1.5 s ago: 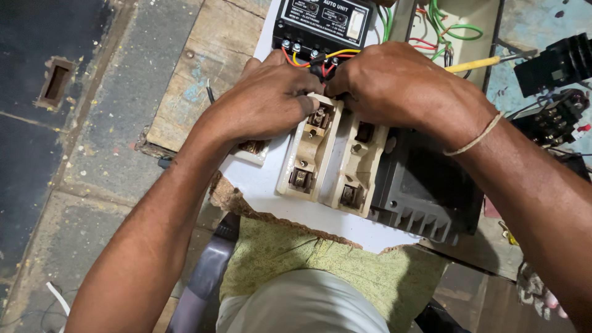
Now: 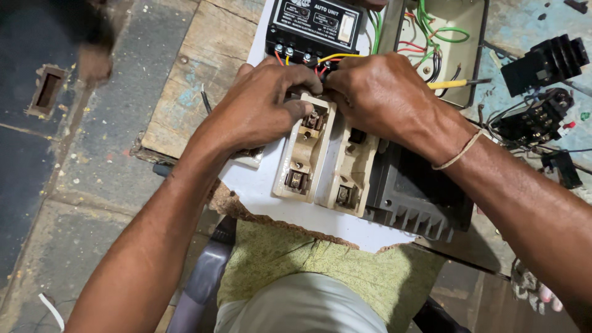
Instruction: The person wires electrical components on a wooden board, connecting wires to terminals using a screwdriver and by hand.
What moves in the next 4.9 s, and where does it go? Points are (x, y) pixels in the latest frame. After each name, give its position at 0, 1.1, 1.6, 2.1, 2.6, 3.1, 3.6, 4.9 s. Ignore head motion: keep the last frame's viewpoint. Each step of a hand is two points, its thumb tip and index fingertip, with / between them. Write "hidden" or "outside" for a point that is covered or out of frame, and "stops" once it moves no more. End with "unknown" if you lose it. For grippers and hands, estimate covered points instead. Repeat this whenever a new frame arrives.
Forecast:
screwdriver with green handle and yellow shaft: (440, 85) (436, 87) (435, 84) (436, 90) (442, 78) (444, 73) (446, 80) hidden
thin red wire: (320, 75) (315, 72) (313, 68) (316, 76) (322, 67) (325, 60) stops
left hand: (308, 110)/(317, 90) (307, 113)/(313, 93) (305, 116)/(315, 90) (300, 113)/(312, 91) (303, 105)/(311, 76) (303, 98)/(312, 78) (306, 98)/(314, 77) (302, 98)/(313, 82)
right hand: (339, 90)/(337, 90) (335, 86)/(337, 81) (339, 83)/(333, 78) (345, 98)/(328, 88) (345, 88)/(329, 84) stops

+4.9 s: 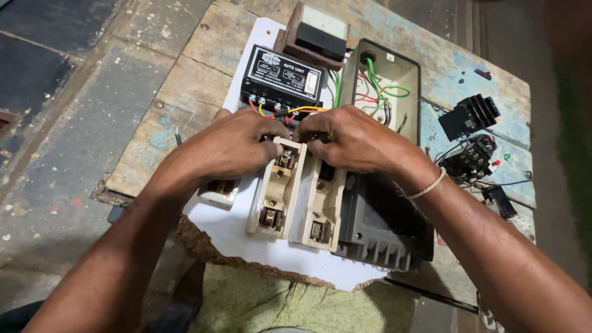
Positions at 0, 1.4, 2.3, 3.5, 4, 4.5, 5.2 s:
left hand: (274, 152)/(284, 139) (277, 153)/(283, 139) (270, 153)/(278, 135) (275, 165)/(273, 135) (262, 174)/(271, 133) stops

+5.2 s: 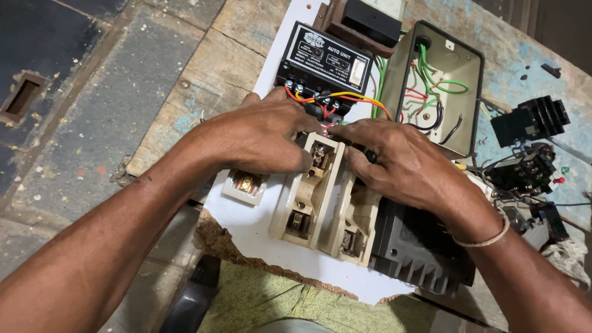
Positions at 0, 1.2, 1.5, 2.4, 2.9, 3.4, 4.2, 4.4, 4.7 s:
left hand: (292, 170)/(309, 127) (289, 174)/(317, 127) (295, 174)/(312, 127) (301, 173)/(308, 130) (306, 173)/(311, 136) (300, 175)/(314, 128) stops
right hand: (349, 155)/(336, 133) (356, 158)/(338, 134) (346, 159)/(338, 134) (351, 163)/(338, 134) (352, 170)/(337, 137) (350, 149)/(334, 135) (344, 133)/(336, 139) (333, 134)/(332, 143) (348, 131)/(339, 144)

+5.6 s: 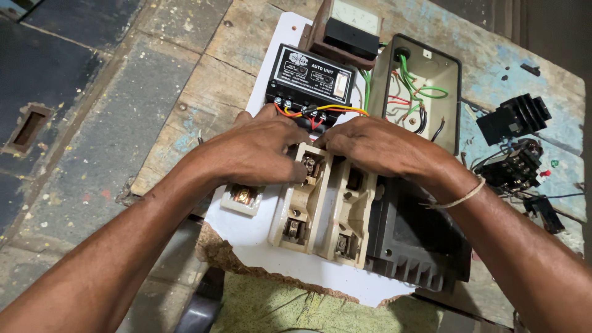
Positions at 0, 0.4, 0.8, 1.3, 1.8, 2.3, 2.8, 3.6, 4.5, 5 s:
screwdriver with green handle and yellow shaft: hidden hidden hidden hidden hidden hidden hidden (432, 124) (399, 136) (437, 143)
thin red wire: (314, 127) (313, 125) (311, 126) (312, 124) (314, 124) (314, 124) (317, 124) (326, 140) stops
left hand: (289, 183)/(296, 141) (291, 184)/(297, 141) (290, 184)/(298, 139) (287, 180)/(298, 139) (295, 179)/(299, 139) (289, 180)/(300, 139) (295, 183)/(304, 139) (272, 185)/(322, 139) (298, 178)/(319, 139) (288, 185)/(311, 139)
right hand: (330, 138)/(327, 147) (335, 135)/(321, 144) (325, 140)/(331, 161) (319, 141)/(317, 155) (327, 139)/(330, 157) (325, 144)/(334, 158) (326, 148)/(320, 152) (560, 71)/(521, 99) (513, 71)/(474, 90) (583, 99)/(538, 119)

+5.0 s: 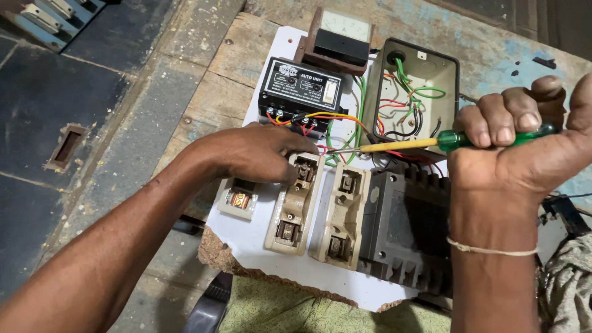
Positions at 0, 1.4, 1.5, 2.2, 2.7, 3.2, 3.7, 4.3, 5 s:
screwdriver with green handle and yellow shaft: (438, 142) (413, 148) (428, 142) (448, 141) (464, 130) hidden hidden hidden hidden
left hand: (284, 192)/(310, 146) (282, 183)/(311, 148) (283, 184)/(314, 150) (283, 182)/(312, 144) (289, 175)/(312, 149) (288, 179)/(320, 141) (287, 183)/(306, 149) (284, 181)/(305, 144) (287, 184)/(305, 144)
right hand: outside/(545, 111) (588, 105)/(513, 120) outside/(537, 115) (353, 155)/(348, 154) (329, 160)/(333, 146) (332, 149)/(331, 155) (336, 146)/(330, 143) stops

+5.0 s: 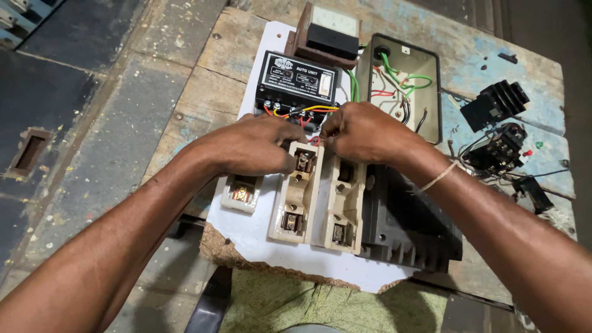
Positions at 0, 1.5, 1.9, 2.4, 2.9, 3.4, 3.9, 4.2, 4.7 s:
screwdriver with green handle and yellow shaft: hidden (392, 104) (384, 106) (358, 120) (354, 119) (345, 137) (335, 129) (342, 128) (357, 131)
left hand: (285, 179)/(298, 141) (283, 170)/(299, 131) (285, 170)/(299, 131) (288, 172)/(301, 132) (306, 138)/(297, 149) (296, 142)/(289, 151) (293, 148)/(293, 149) (301, 148)/(298, 145) (293, 149)/(303, 138)
right hand: (328, 144)/(324, 142) outside/(473, 22) (503, 12)/(456, 26) (358, 70)/(386, 29) (365, 74)/(374, 46) (347, 108)/(341, 54) (336, 97)/(341, 53) (348, 86)/(380, 45) (363, 88)/(384, 44)

